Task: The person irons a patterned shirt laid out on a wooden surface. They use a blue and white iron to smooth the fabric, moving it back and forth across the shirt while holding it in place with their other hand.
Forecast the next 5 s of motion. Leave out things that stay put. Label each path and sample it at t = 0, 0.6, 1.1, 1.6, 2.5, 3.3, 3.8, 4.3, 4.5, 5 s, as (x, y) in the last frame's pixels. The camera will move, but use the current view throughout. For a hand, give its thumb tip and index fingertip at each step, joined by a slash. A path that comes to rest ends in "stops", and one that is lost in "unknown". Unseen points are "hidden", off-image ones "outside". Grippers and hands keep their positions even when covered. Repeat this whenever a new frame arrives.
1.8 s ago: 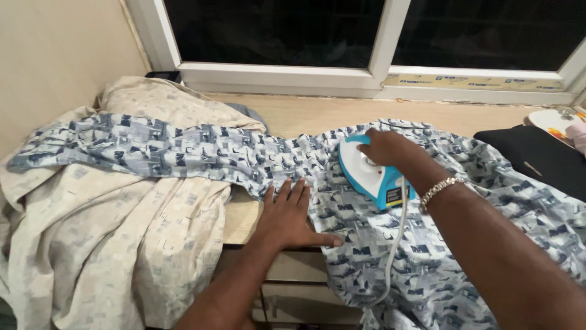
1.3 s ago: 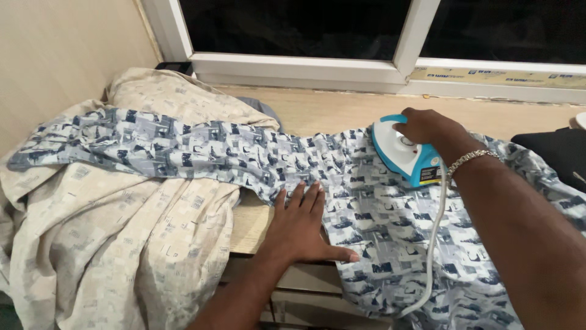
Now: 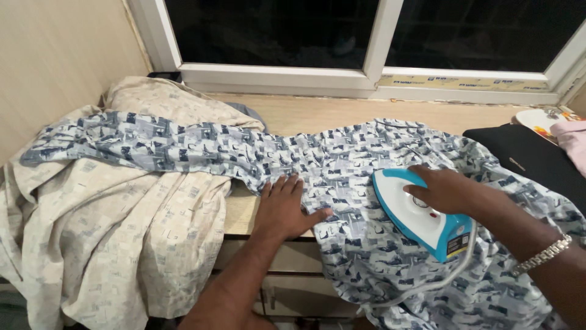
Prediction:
blue and white iron: (421, 213) (384, 175) (373, 194) (417, 223) (403, 263) (511, 240) (569, 195) outside outside outside
left hand: (330, 214)/(298, 180) (320, 199)/(300, 182) (314, 196)/(298, 183) (309, 198)/(296, 184) (308, 202)/(297, 185) (296, 206)/(291, 184) stops
right hand: (407, 189)/(412, 168) (371, 153)/(377, 138) (361, 177)/(359, 159) (402, 199)/(405, 178) (394, 245)/(401, 213) (540, 240)/(533, 239) unknown

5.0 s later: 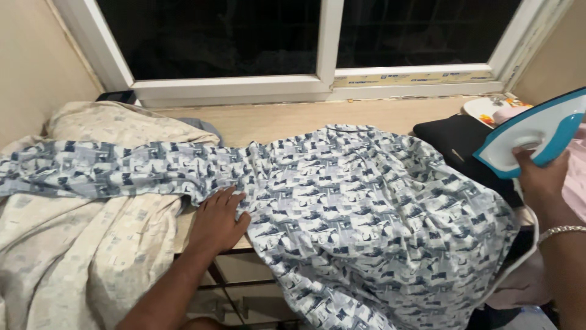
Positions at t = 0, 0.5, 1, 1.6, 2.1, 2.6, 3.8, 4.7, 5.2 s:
blue and white iron: (533, 136) (528, 133) (529, 139) (507, 152) (507, 152) (507, 152) (507, 152) (507, 152) (512, 154)
blue and white patterned shirt: (343, 202) (343, 202) (343, 202) (322, 206) (307, 186) (305, 174) (305, 198) (295, 217) (295, 217)
left hand: (245, 214)/(240, 193) (246, 214)/(240, 193) (246, 213)/(246, 190) (221, 208)/(224, 182) (219, 171)/(217, 158) (224, 142)/(217, 133) (257, 208)/(236, 186) (262, 224)/(240, 199) (263, 224)/(242, 201)
right hand: (514, 154)/(535, 146) (491, 176)/(533, 159) (525, 159)/(557, 165) (395, 218)/(400, 194) (364, 167)/(372, 150) (351, 135)/(358, 121) (366, 211)/(376, 186) (383, 205)/(394, 183) (526, 149)/(518, 153)

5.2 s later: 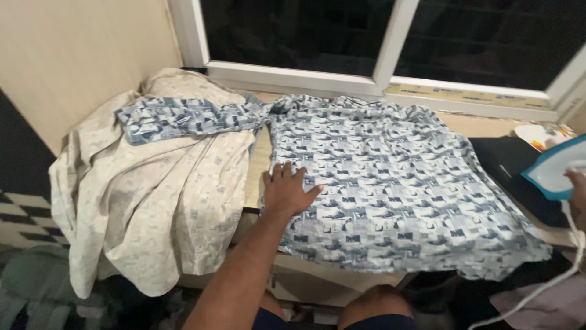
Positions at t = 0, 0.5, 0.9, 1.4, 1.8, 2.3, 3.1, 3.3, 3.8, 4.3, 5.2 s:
blue and white iron: (559, 169) (558, 192) (507, 207) (430, 230) (346, 185) (338, 185) (349, 184) (354, 182) (367, 185) (370, 183) (390, 187)
left hand: (321, 188)/(302, 168) (319, 188)/(300, 167) (321, 187)/(302, 167) (311, 181)/(299, 167) (308, 186)/(294, 166) (302, 181)/(297, 165) (304, 183)/(297, 164) stops
right hand: (575, 161)/(565, 166) (550, 164)/(554, 165) (517, 194)/(535, 192) (407, 197)/(422, 182) (336, 151)/(335, 154) (329, 153)/(325, 152) (342, 153)/(340, 159) (347, 150)/(347, 161) (361, 152)/(362, 163) (366, 150)/(364, 162) (385, 153)/(381, 163)

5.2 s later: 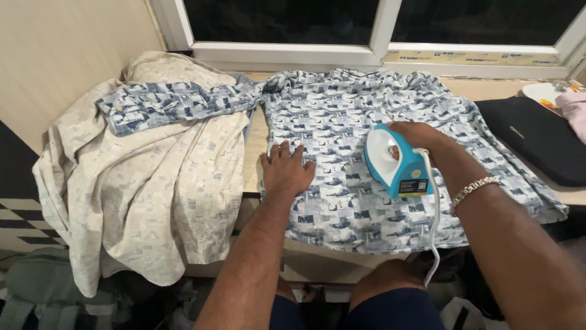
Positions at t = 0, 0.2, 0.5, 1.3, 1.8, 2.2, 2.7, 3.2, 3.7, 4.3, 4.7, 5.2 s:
blue and white iron: (397, 161) (410, 160) (419, 164) (459, 167) (467, 171) (479, 172) (472, 160) (349, 151) (338, 150) (340, 153) (342, 154) (342, 141)
left hand: (310, 163)/(299, 145) (309, 163)/(299, 145) (309, 162)/(299, 145) (308, 163)/(298, 145) (308, 164)/(299, 145) (309, 164)/(299, 145) (309, 164)/(298, 146) (312, 163)/(305, 148) (309, 163)/(303, 148) (324, 139)/(312, 133) (348, 133)/(326, 119) (349, 122)/(332, 108)
right hand: (391, 125)/(387, 136) (409, 123)/(407, 140) (417, 127)/(417, 141) (458, 131)/(456, 142) (462, 135)/(458, 144) (478, 136)/(472, 148) (480, 117)/(469, 124) (351, 116)/(350, 113) (342, 120)/(335, 126) (373, 159)/(380, 142) stops

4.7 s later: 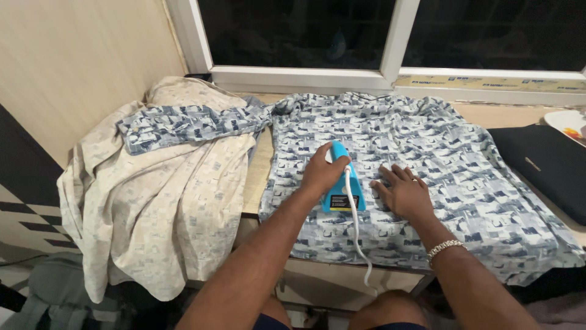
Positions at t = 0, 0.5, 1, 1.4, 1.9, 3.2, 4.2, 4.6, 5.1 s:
blue and white iron: (342, 179) (343, 166) (328, 162) (301, 163) (276, 167) (334, 171) (335, 169) (351, 169) (356, 168)
left hand: (348, 160)/(329, 144) (350, 148)/(334, 133) (332, 142)/(319, 129) (303, 142)/(292, 131) (276, 142)/(271, 135) (297, 190)/(284, 171) (311, 189)/(300, 169) stops
right hand: (374, 186)/(383, 167) (375, 186)/(383, 169) (374, 185)/(382, 169) (374, 186)/(382, 169) (374, 187)/(383, 170) (377, 190)/(384, 173) (327, 154)/(336, 136) (343, 152)/(351, 135) (350, 150)/(356, 134)

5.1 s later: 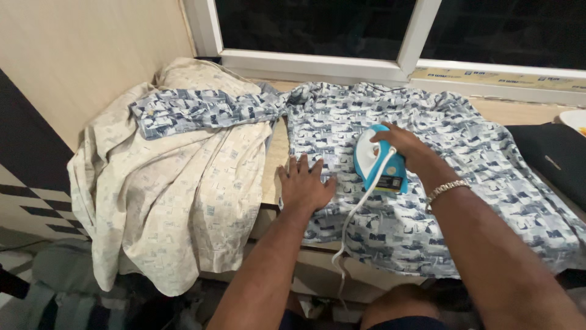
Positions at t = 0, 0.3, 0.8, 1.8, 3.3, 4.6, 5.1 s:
blue and white iron: (379, 159) (391, 162) (392, 168) (397, 168) (363, 123) (358, 168) (335, 153)
left hand: (334, 178)/(319, 159) (334, 180)/(321, 160) (334, 181)/(320, 161) (334, 180)/(320, 159) (333, 177)/(319, 156) (328, 179)/(305, 157) (327, 179)/(303, 157)
right hand: (374, 141)/(379, 124) (385, 144)/(391, 127) (388, 151)/(392, 133) (389, 146)/(390, 131) (357, 103)/(362, 93) (357, 158)/(339, 136) (324, 140)/(319, 121)

